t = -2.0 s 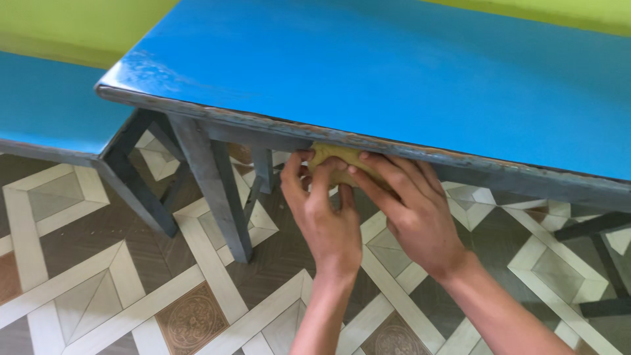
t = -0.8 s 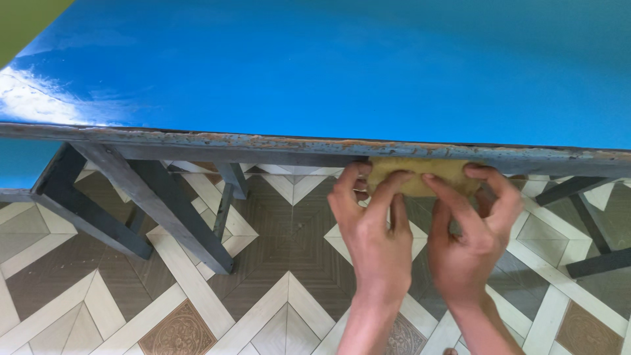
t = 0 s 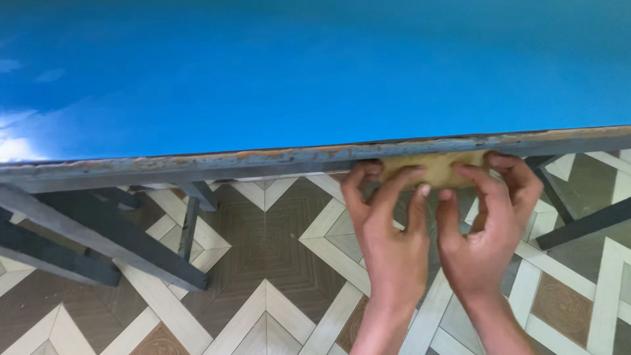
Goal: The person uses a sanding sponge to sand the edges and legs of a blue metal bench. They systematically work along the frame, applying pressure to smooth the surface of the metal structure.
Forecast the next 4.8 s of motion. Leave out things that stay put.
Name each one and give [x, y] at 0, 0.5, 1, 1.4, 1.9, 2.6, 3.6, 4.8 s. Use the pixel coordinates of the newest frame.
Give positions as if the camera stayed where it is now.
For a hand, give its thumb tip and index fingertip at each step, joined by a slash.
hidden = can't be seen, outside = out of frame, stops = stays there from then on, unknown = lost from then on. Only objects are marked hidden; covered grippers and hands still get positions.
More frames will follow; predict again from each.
yellow sanding sponge: [434, 169] [472, 185] [466, 197] [607, 174] [620, 196] hidden [500, 184] [253, 209]
left hand: [428, 192]/[420, 174] [443, 196]/[429, 180] [432, 207]/[407, 188] [587, 195]/[606, 177] outside outside [504, 209]/[524, 186] [214, 217]/[199, 206]
right hand: [446, 190]/[465, 166] [482, 186]/[532, 158] [486, 201]/[529, 172] [591, 193]/outside [600, 229]/[583, 213] outside [513, 184]/[486, 170] [265, 224]/[306, 194]

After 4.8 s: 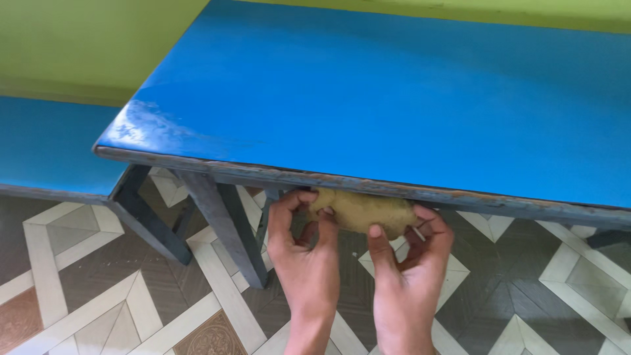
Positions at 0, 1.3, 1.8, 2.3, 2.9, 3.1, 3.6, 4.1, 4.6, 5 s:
yellow sanding sponge: [362, 211] [214, 197] [205, 180] [230, 215] [231, 224] [221, 228] [210, 227] [206, 210] [240, 246] [243, 252]
left hand: [325, 212]/[315, 199] [248, 217]/[211, 197] [239, 202]/[204, 187] [246, 234]/[226, 215] [254, 252]/[226, 232] [251, 259]/[222, 237] [250, 248]/[221, 233] [244, 239]/[208, 215] [271, 272]/[250, 251] [275, 273]/[255, 255]
right hand: [372, 227]/[411, 207] [237, 220]/[200, 199] [232, 198]/[187, 179] [251, 221]/[216, 211] [249, 230]/[216, 222] [246, 242]/[209, 231] [221, 237]/[197, 226] [218, 221]/[193, 211] [254, 260]/[240, 251] [263, 263]/[248, 256]

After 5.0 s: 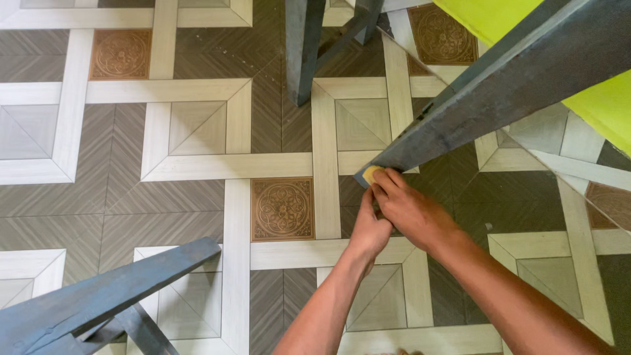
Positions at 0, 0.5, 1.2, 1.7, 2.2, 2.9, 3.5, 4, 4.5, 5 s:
yellow sanding sponge: [372, 176] [373, 140] [360, 170] [377, 148] [523, 61] [376, 150] [361, 168] [401, 133] outside outside
left hand: [389, 223]/[375, 184] [394, 182]/[364, 144] [373, 188]/[357, 175] [394, 178]/[368, 150] [522, 132]/[489, 62] [388, 186]/[363, 149] [372, 197]/[356, 174] [409, 167]/[389, 128] outside outside
right hand: [391, 208]/[379, 186] [388, 164]/[377, 130] [387, 205]/[367, 176] [409, 188]/[388, 147] [585, 97]/[575, 26] [409, 195]/[380, 155] [386, 206]/[367, 175] [442, 190]/[420, 136] unknown

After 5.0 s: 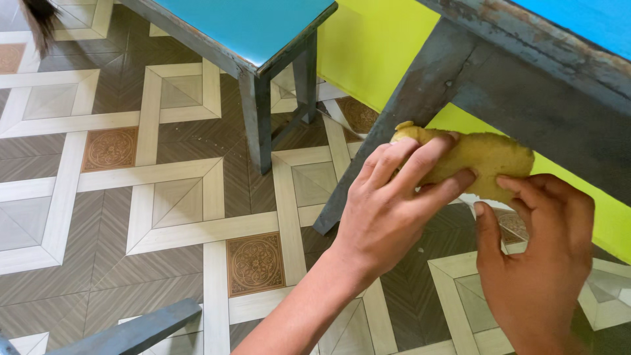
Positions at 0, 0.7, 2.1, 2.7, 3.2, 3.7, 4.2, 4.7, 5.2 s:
yellow sanding sponge: [467, 163] [454, 167] outside outside outside outside outside outside outside
left hand: [439, 188]/[466, 171] [419, 196]/[455, 163] outside outside outside outside outside outside outside
right hand: [480, 207]/[505, 180] [460, 219]/[481, 192] outside outside outside outside outside outside outside

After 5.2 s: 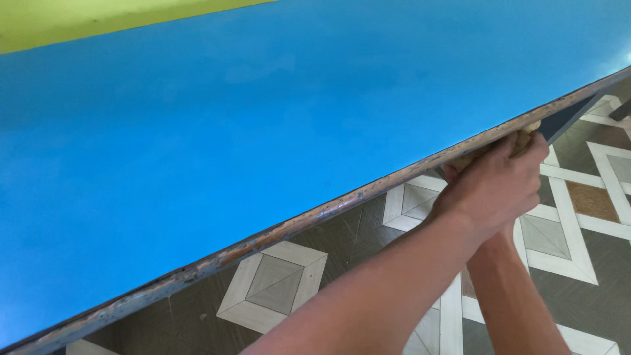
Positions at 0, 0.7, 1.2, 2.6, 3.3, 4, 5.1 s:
yellow sanding sponge: [498, 144] [461, 160] [459, 161] [486, 70] hidden hidden [502, 112]
left hand: [484, 183]/[495, 177] [474, 217]/[482, 204] [451, 208]/[479, 182] [510, 80]/[515, 69] [548, 93]/[554, 97] [500, 101]/[517, 91] [489, 138]/[507, 129]
right hand: [472, 161]/[482, 143] [460, 207]/[453, 188] [493, 206]/[503, 163] [468, 100]/[469, 97] [542, 77]/[541, 72] [507, 86]/[506, 87] [509, 124]/[498, 119]

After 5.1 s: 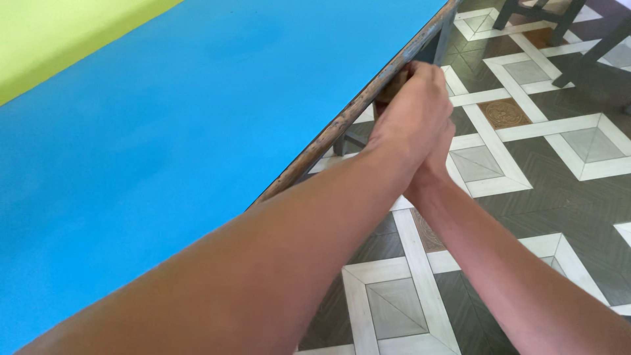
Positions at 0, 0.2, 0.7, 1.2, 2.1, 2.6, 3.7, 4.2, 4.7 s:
yellow sanding sponge: [392, 91] [381, 129] [321, 235] outside outside outside outside outside outside
left hand: [385, 124]/[404, 108] [377, 162]/[395, 137] [288, 324]/[292, 274] unknown
right hand: [404, 102]/[394, 97] [387, 150]/[388, 133] [326, 272]/[321, 240] outside outside outside outside outside outside

